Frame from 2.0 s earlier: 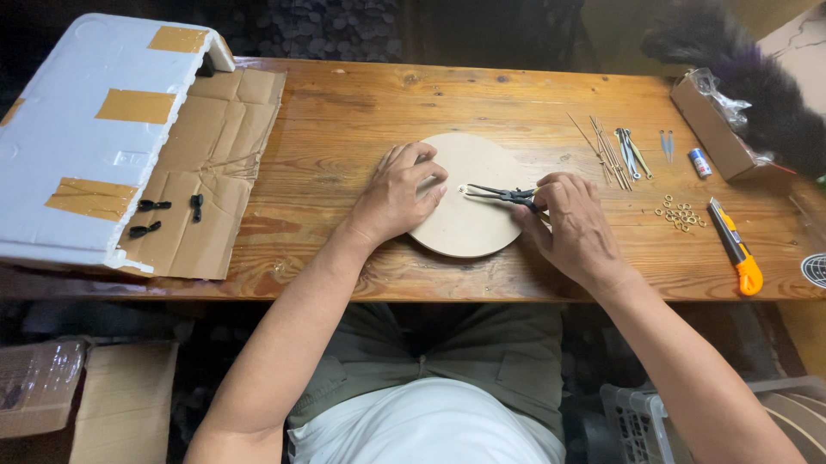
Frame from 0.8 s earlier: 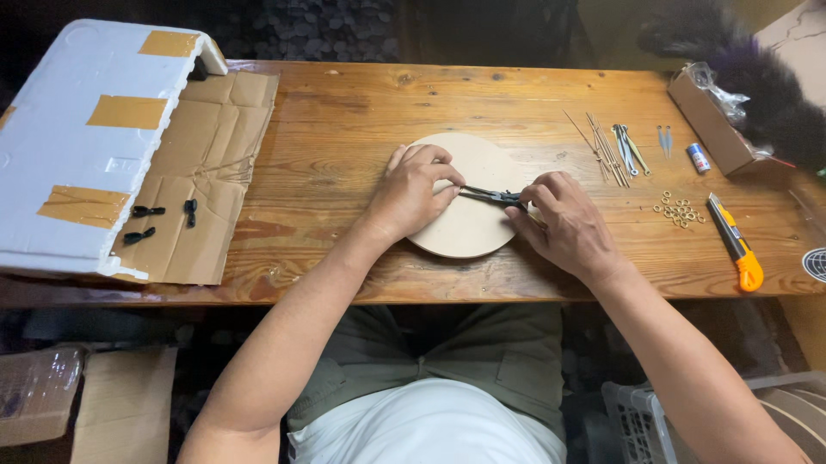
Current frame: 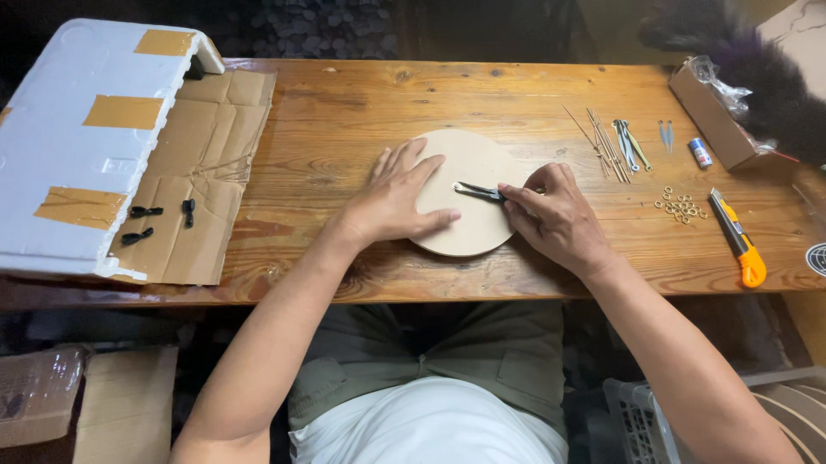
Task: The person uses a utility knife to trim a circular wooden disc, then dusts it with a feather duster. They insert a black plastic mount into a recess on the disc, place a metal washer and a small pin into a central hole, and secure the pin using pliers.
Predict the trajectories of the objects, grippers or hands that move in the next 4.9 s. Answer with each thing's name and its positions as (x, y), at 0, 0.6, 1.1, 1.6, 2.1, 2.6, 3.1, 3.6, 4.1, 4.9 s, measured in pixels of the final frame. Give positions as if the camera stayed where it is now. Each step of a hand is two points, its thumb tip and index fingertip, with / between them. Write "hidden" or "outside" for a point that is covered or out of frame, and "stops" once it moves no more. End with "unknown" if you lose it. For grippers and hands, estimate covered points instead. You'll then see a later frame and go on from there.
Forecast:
left hand: (458, 220)/(444, 163) (459, 258)/(419, 170) (475, 262)/(423, 198) (463, 255)/(431, 178) (457, 255)/(412, 165) (470, 264)/(416, 165) (469, 262)/(415, 161) (475, 266)/(418, 159) (451, 260)/(422, 150) (495, 259)/(427, 168)

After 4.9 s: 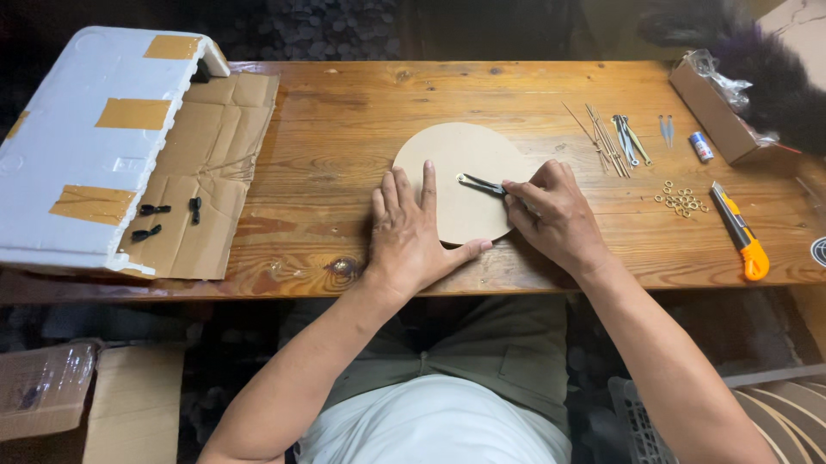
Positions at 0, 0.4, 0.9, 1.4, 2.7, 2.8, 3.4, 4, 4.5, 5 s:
left hand: (492, 252)/(425, 164) (456, 255)/(426, 150) (481, 257)/(425, 155) (472, 226)/(423, 166) (451, 181)/(460, 172) (451, 173)/(459, 167) (462, 180)/(465, 178) (464, 180)/(464, 178) (461, 190)/(464, 159) (442, 249)/(421, 143)
right hand: (512, 200)/(507, 189) (511, 199)/(507, 190) (512, 201)/(508, 190) (520, 201)/(541, 193) (507, 199)/(535, 210) (508, 199)/(535, 210) (499, 203)/(519, 177) (506, 206)/(502, 176) stops

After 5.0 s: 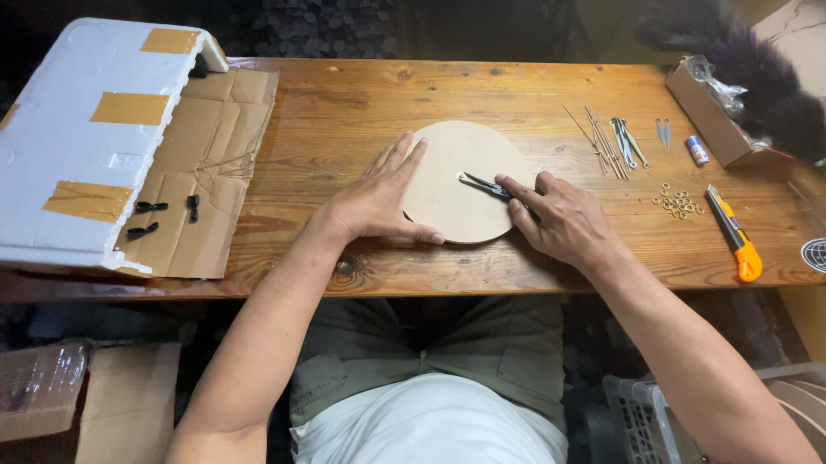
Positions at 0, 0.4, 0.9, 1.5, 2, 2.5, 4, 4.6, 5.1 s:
round wooden disc: (461, 182) (460, 182) (461, 181) (461, 179) (460, 180) (463, 181) (447, 141) stops
needle-nose pliers: (499, 192) (499, 192) (498, 194) (508, 189) (533, 182) (787, 212) (758, 213) stops
left hand: (445, 249)/(424, 143) (450, 244)/(413, 145) (460, 247)/(411, 149) (456, 245)/(413, 157) (461, 244)/(420, 161) (467, 177)/(462, 177) (440, 135)/(382, 109) (444, 123)/(392, 110) (394, 99)/(391, 116)
right hand: (513, 205)/(500, 180) (511, 205)/(499, 183) (510, 208)/(501, 184) (514, 207)/(525, 161) (540, 186)/(564, 205) (802, 203)/(806, 227) (487, 120)/(505, 124) (479, 137)/(517, 135) (512, 123)/(516, 139)

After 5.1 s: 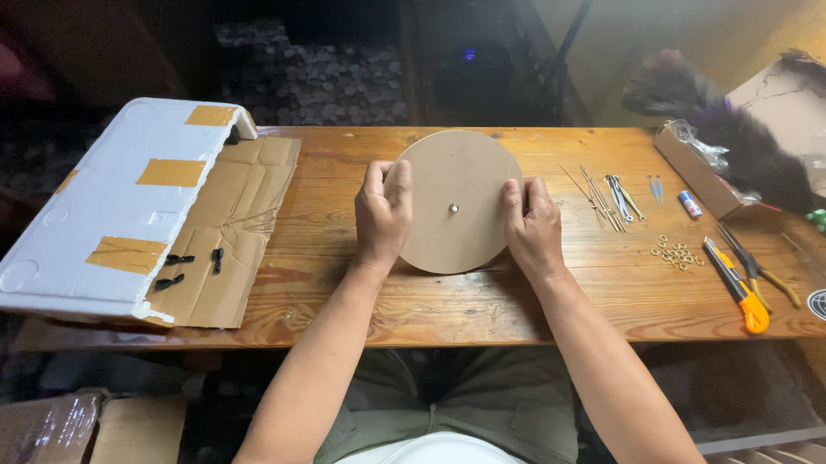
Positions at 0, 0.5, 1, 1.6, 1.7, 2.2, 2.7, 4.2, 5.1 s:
round wooden disc: (456, 202) (457, 201) (473, 186) (465, 189) (465, 185) (465, 193) (475, 201) (478, 196) (446, 171)
left hand: (403, 165)/(400, 179) (393, 161)/(401, 173) (440, 200)/(448, 180) (480, 208)/(457, 162) (464, 203)/(455, 161) (467, 217)/(456, 168) (470, 238)/(471, 185) (467, 232)/(470, 177) (459, 199)/(421, 139)
right hand: (511, 184)/(515, 198) (511, 178)/(501, 177) (518, 177)/(509, 177) (512, 182)/(502, 169) (512, 184)/(503, 169) (501, 192)/(504, 184) (487, 199)/(489, 197) (502, 201)/(497, 203) (504, 194)/(494, 181)

